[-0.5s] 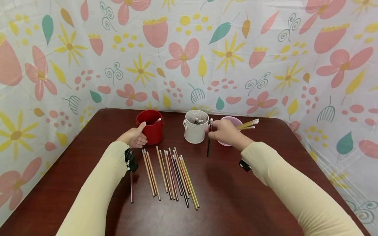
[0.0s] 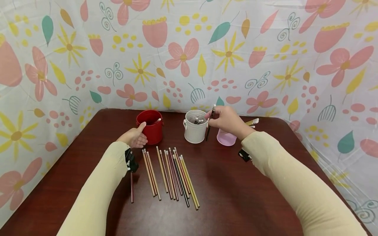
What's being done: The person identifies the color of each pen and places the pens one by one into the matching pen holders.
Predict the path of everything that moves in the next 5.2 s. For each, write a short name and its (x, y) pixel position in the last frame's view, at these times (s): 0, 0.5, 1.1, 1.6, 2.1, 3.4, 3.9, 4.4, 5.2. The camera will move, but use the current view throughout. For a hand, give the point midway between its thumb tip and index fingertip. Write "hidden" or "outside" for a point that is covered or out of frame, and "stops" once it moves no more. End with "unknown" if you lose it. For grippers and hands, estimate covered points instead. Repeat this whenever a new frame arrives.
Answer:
black pencil: (210, 123) (211, 112) (210, 110) (206, 119) (202, 121) hidden hidden hidden hidden
right hand: (215, 120) (218, 110) (223, 105) (217, 115) (211, 120) (209, 127) (196, 163) (197, 178) (196, 177)

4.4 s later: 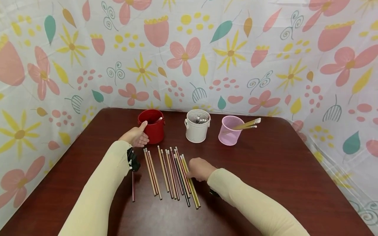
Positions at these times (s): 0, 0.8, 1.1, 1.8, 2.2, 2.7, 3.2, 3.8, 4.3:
yellow pencil: (191, 181) (193, 180) (197, 171) (206, 121) (212, 107) (208, 113) (206, 117) (206, 120) (219, 109)
right hand: (198, 178) (197, 177) (200, 170) (207, 121) (215, 102) (211, 111) (212, 118) (214, 119) (229, 103)

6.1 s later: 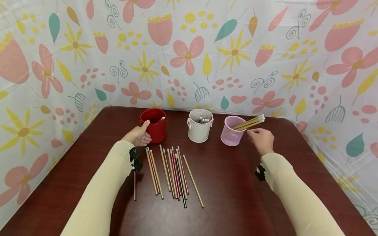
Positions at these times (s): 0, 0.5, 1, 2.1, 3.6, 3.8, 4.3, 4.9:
yellow pencil: (194, 182) (194, 182) (194, 182) (190, 181) (203, 147) (210, 136) (238, 114) (259, 119)
right hand: (254, 132) (216, 168) (197, 178) (193, 175) (204, 143) (212, 134) (242, 111) (264, 114)

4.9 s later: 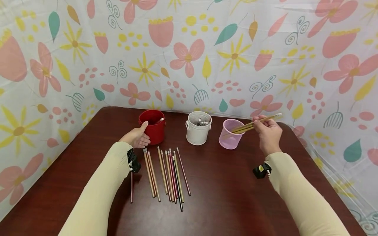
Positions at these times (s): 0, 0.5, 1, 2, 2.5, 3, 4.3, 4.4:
yellow pencil: (257, 123) (247, 127) (243, 129) hidden hidden hidden hidden hidden
red pencil: (184, 172) (184, 172) (184, 172) (184, 172) (184, 172) (184, 172) (180, 124) (179, 120)
right hand: (262, 117) (251, 126) (249, 129) (210, 161) (191, 173) (190, 171) (185, 128) (184, 123)

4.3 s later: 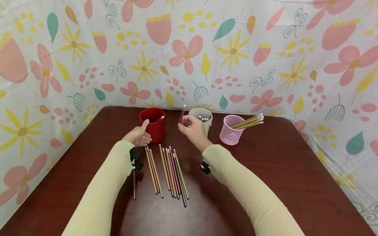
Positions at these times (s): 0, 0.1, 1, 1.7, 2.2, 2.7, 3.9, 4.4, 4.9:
red pencil: (180, 121) (179, 117) (161, 117) (160, 120) hidden hidden hidden hidden hidden
black pencil: (180, 181) (180, 181) (180, 181) (180, 181) (180, 181) (180, 181) (179, 156) (182, 143) (192, 112)
right hand: (185, 124) (184, 119) (167, 115) (165, 120) (171, 136) (183, 163) (183, 143) (188, 132) (204, 108)

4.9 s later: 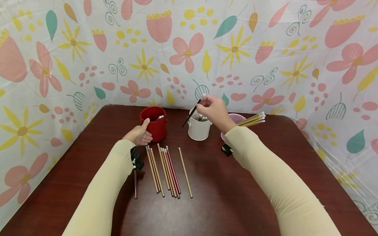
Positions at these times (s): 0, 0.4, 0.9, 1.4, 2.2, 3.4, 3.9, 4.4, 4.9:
black pencil: (193, 111) (215, 91) (238, 90) (218, 110) (206, 119) hidden hidden hidden hidden
yellow pencil: (185, 173) (185, 173) (185, 173) (185, 173) (185, 173) (185, 173) (185, 176) (189, 179) (194, 164)
right hand: (206, 107) (229, 90) (250, 89) (232, 110) (216, 120) (192, 163) (190, 169) (194, 172) (198, 160)

